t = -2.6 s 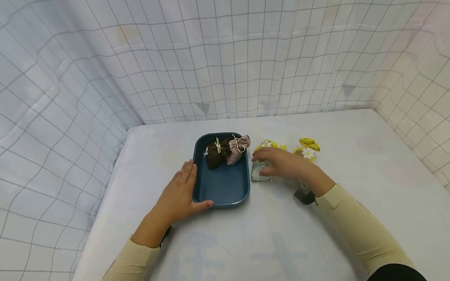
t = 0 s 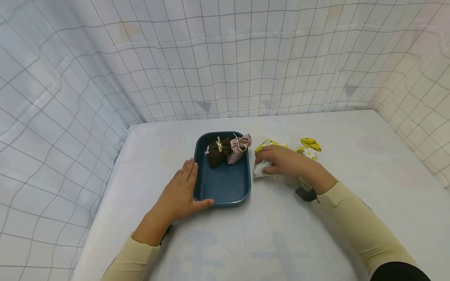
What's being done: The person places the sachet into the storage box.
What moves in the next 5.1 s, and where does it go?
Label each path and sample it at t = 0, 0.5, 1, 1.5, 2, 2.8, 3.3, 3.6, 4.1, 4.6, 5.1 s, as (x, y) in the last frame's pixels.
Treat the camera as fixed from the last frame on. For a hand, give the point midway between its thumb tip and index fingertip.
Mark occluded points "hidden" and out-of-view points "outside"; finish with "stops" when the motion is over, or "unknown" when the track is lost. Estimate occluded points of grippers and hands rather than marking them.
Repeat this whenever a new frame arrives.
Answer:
white fabric sachet: (263, 169) (264, 164) (261, 158) (251, 154) (238, 161) (232, 176) stops
right hand: (252, 168) (253, 164) (250, 158) (241, 154) (228, 164) (220, 175) stops

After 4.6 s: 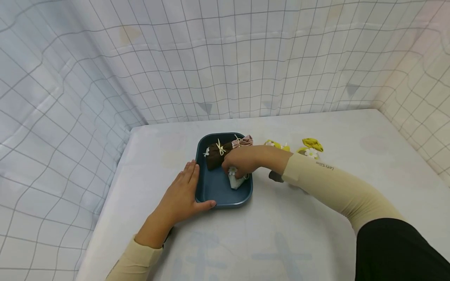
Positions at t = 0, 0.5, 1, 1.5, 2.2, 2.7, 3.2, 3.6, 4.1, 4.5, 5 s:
yellow drawstring sachet: (276, 145) (276, 145) (276, 145) (276, 145) (276, 145) (276, 145) (276, 145) (268, 153) stops
right hand: (224, 177) (224, 174) (224, 173) (232, 160) (250, 146) (254, 143) (255, 146) (256, 148) (256, 151) stops

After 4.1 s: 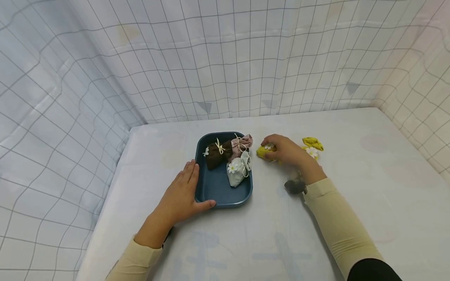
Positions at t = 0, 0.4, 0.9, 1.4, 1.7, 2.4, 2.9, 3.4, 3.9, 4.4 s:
yellow drawstring sachet: (266, 152) (266, 153) (266, 153) (266, 153) (266, 153) (266, 151) (261, 151) (253, 154) (244, 157) (234, 161)
right hand: (256, 150) (255, 151) (256, 151) (256, 150) (255, 151) (256, 149) (251, 149) (245, 152) (238, 156) (230, 162)

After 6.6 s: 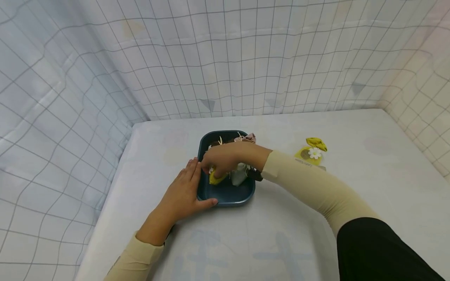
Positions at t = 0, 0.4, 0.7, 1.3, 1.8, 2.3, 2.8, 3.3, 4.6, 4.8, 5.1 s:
yellow drawstring sachet: (218, 176) (220, 178) (220, 179) (222, 176) (225, 171) stops
right hand: (203, 175) (205, 177) (205, 177) (205, 171) (221, 160) (256, 155) (282, 153) (298, 164) (301, 178) stops

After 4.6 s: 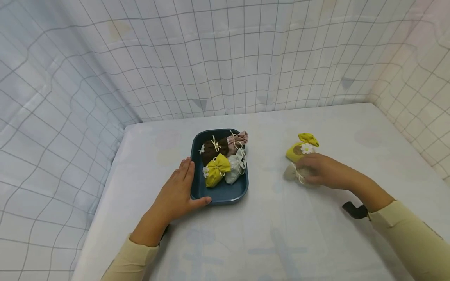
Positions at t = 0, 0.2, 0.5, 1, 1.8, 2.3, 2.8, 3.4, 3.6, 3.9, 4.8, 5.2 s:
beige fabric sachet: (300, 174) (300, 174) (297, 172) (287, 163) (259, 158) (245, 160) (234, 165) (224, 179) (224, 182) (225, 187) (227, 187) (223, 187)
right hand: (293, 174) (293, 174) (292, 172) (282, 164) (255, 156) (240, 159) (229, 164) (218, 177) (217, 180) (219, 185) (222, 183) (210, 191)

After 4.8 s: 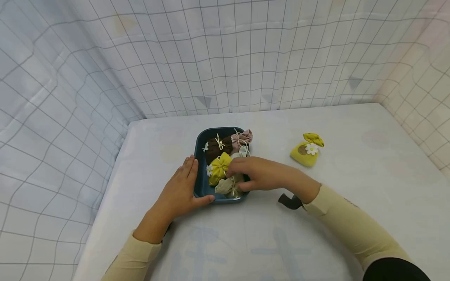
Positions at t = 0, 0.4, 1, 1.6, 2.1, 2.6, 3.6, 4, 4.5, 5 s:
beige fabric sachet: (231, 186) (227, 186) (227, 188) (237, 188) (237, 189) (240, 186) stops
right hand: (225, 182) (214, 190) (215, 193) (237, 189) (235, 191) (239, 179) (292, 152) (292, 154) stops

